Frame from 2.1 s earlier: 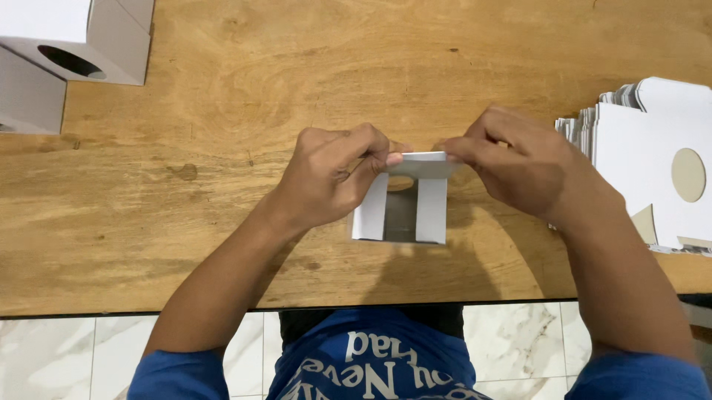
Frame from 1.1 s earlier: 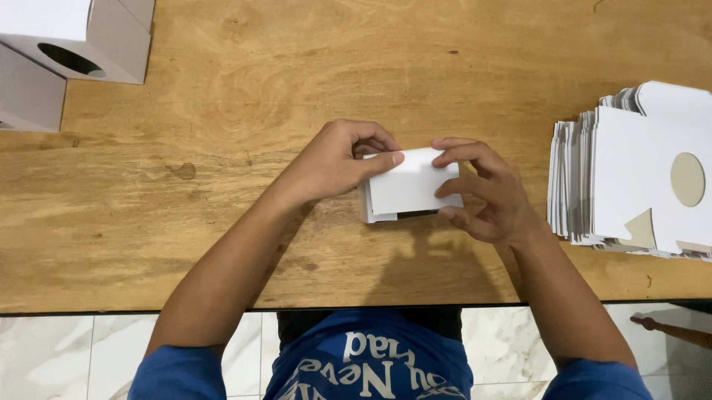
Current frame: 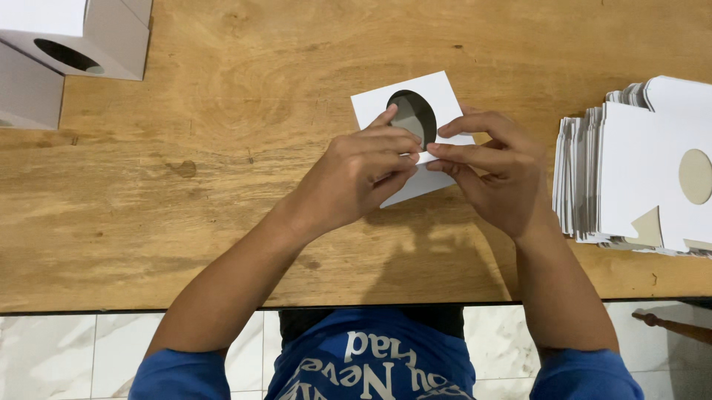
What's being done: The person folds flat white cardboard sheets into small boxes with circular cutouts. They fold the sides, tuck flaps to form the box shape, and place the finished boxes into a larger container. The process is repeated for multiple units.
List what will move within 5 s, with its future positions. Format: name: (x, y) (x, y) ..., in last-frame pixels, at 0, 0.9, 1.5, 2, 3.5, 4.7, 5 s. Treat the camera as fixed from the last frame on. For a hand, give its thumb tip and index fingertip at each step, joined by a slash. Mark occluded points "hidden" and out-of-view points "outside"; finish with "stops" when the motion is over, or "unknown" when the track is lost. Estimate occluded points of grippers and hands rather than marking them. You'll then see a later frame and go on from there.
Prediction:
white cardboard box with oval cutout: (412, 139) (396, 140) (396, 133) (395, 132) (397, 124) (399, 119) (386, 134)
left hand: (421, 168)/(415, 174) (372, 90)/(379, 99) (381, 171)/(396, 137) (366, 160)/(351, 109) (370, 152)/(387, 138) (396, 180)/(392, 123) (370, 171)/(386, 150)
right hand: (430, 157)/(432, 150) (423, 177)/(414, 146) (425, 156)/(426, 115) (432, 147)/(421, 141) (438, 157)/(438, 140) (445, 129)/(440, 118) (418, 170)/(429, 111)

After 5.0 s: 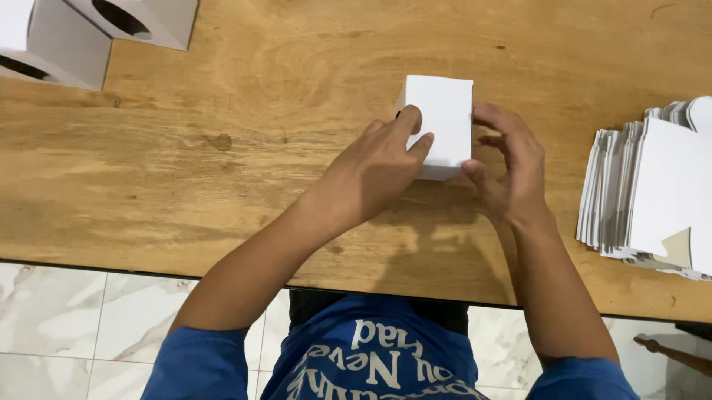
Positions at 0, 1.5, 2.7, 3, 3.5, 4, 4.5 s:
white cardboard box with oval cutout: (437, 124) (78, 40) (139, 46) stops
white cardboard box blank with oval cutout: (676, 191) (676, 191) (676, 191) (676, 191) (676, 191) outside outside
left hand: (409, 162)/(429, 142) (133, 83)/(102, 54) (388, 220)/(383, 173) (546, 209)/(566, 146) (609, 219)/(631, 157) (618, 255)/(652, 196) (612, 273)/(658, 219)
right hand: (463, 164)/(478, 108) (153, 92)/(123, 58) (320, 142)/(322, 98) (552, 180)/(569, 158) (616, 205)/(617, 192) (650, 253)/(662, 234) (669, 252)/(666, 246)

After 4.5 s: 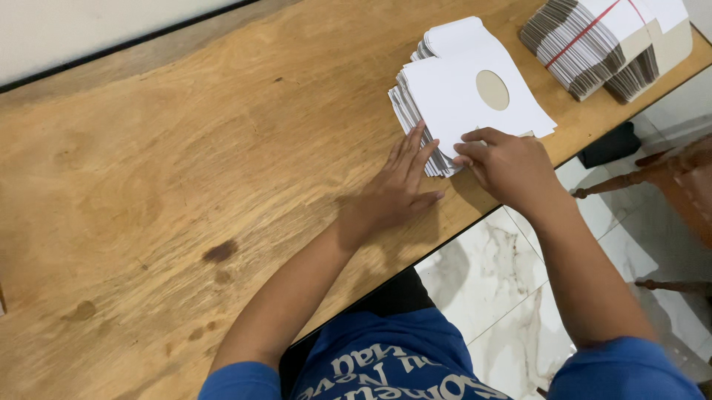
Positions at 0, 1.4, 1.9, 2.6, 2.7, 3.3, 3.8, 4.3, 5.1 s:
white cardboard box blank with oval cutout: (474, 91) (245, 203) (237, 228) (227, 229) (229, 228) (206, 237) (247, 208) (274, 196) (271, 185)
left hand: (446, 196)/(441, 139) (249, 192)/(192, 157) (228, 214)/(205, 190) (255, 218)/(232, 198) (254, 217)/(233, 200) (225, 232)/(180, 204) (265, 202)/(269, 169) (293, 201)/(289, 164) (310, 206)/(304, 165)
right hand: (460, 158)/(461, 153) (279, 197)/(282, 139) (265, 222)/(260, 163) (261, 219)/(268, 152) (260, 220)/(269, 151) (275, 214)/(266, 153) (302, 184)/(300, 131) (306, 183)/(291, 155) (324, 154)/(322, 165)

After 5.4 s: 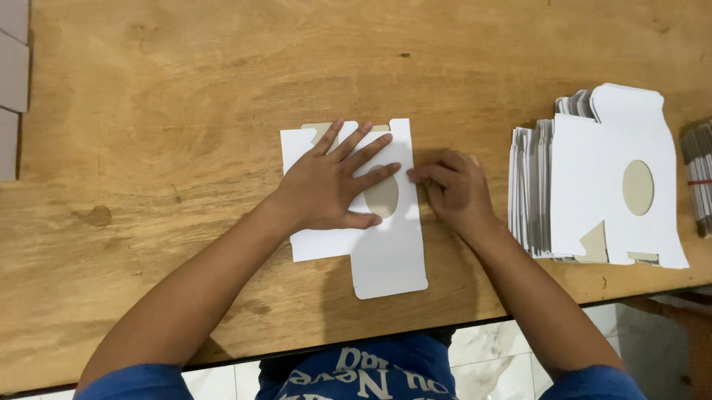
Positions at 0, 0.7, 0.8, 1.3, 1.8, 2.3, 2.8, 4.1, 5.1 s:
white cardboard box blank with oval cutout: (367, 200) (364, 200) (364, 200) (357, 191) (343, 178) (332, 191) stops
left hand: (381, 223)/(395, 170) (382, 223)/(395, 170) (382, 222)/(395, 169) (381, 209)/(383, 155) (356, 213)/(335, 191) (370, 214)/(350, 165) (380, 233)/(377, 165) (379, 234)/(384, 173) (378, 235)/(381, 176)
right hand: (421, 173)/(415, 181) (420, 156)/(415, 164) (417, 148)/(411, 158) (402, 239)/(397, 217) (361, 175)/(365, 134) (387, 195)/(383, 174) (413, 157)/(400, 161) (418, 185)/(402, 187) (402, 178)/(398, 178)

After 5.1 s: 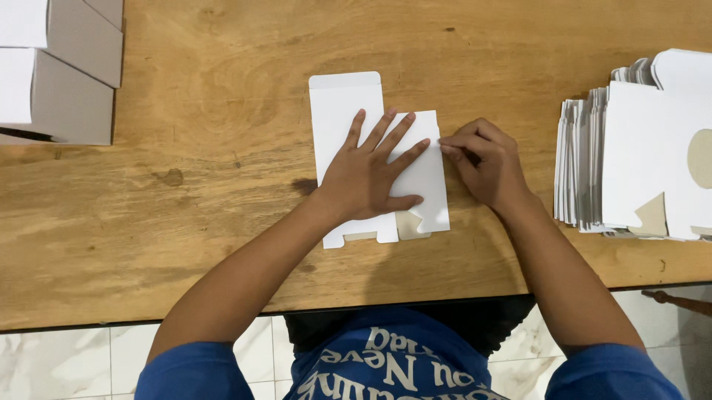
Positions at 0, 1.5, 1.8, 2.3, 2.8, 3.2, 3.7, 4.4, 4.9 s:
white cardboard box blank with oval cutout: (375, 164) (374, 160) (384, 136) (427, 107) (356, 93) (366, 105) (396, 145) (391, 138) (374, 133)
left hand: (421, 200)/(425, 144) (313, 144)/(310, 130) (340, 146)/(340, 108) (325, 147)/(312, 75) (395, 196)/(287, 83) (371, 192)/(285, 89) (368, 208)/(336, 135) (380, 217)/(321, 97) (373, 218)/(329, 118)
right hand: (445, 148)/(442, 148) (450, 147)/(433, 133) (431, 203)/(424, 145) (463, 139)/(478, 120) (379, 188)/(369, 165) (411, 185)/(447, 112) (449, 216)/(465, 112) (406, 201)/(469, 86) (416, 183)/(428, 129)

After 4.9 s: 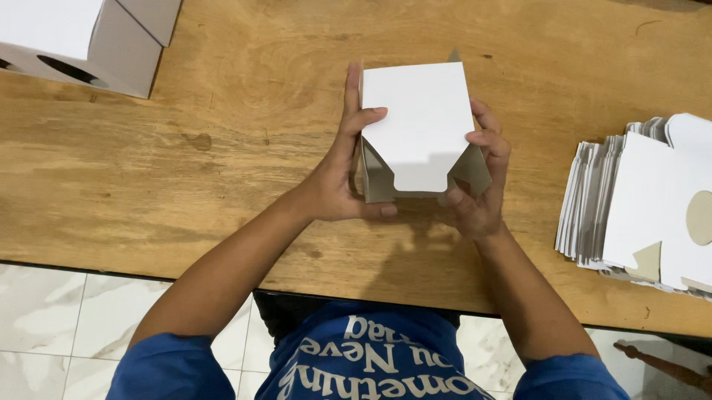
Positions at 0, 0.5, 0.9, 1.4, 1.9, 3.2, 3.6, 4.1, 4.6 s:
white cardboard box blank with oval cutout: (419, 133) (411, 127) (404, 125) (437, 121) (422, 113) (434, 129) (422, 111) (455, 69) (473, 31)
left hand: (400, 213)/(385, 110) (372, 152)/(370, 102) (354, 150)/(359, 96) (409, 191)/(403, 125) (389, 166)/(377, 106) (396, 156)/(372, 106) (379, 139)/(378, 139) (423, 108)/(391, 114) (459, 42)/(431, 61)
right hand: (448, 188)/(470, 140) (458, 167)/(453, 151) (422, 224)/(451, 152) (460, 145)/(503, 136) (447, 153)/(473, 128) (473, 136)/(497, 112) (427, 169)/(424, 148) (462, 122)/(469, 119) (499, 38)/(484, 60)

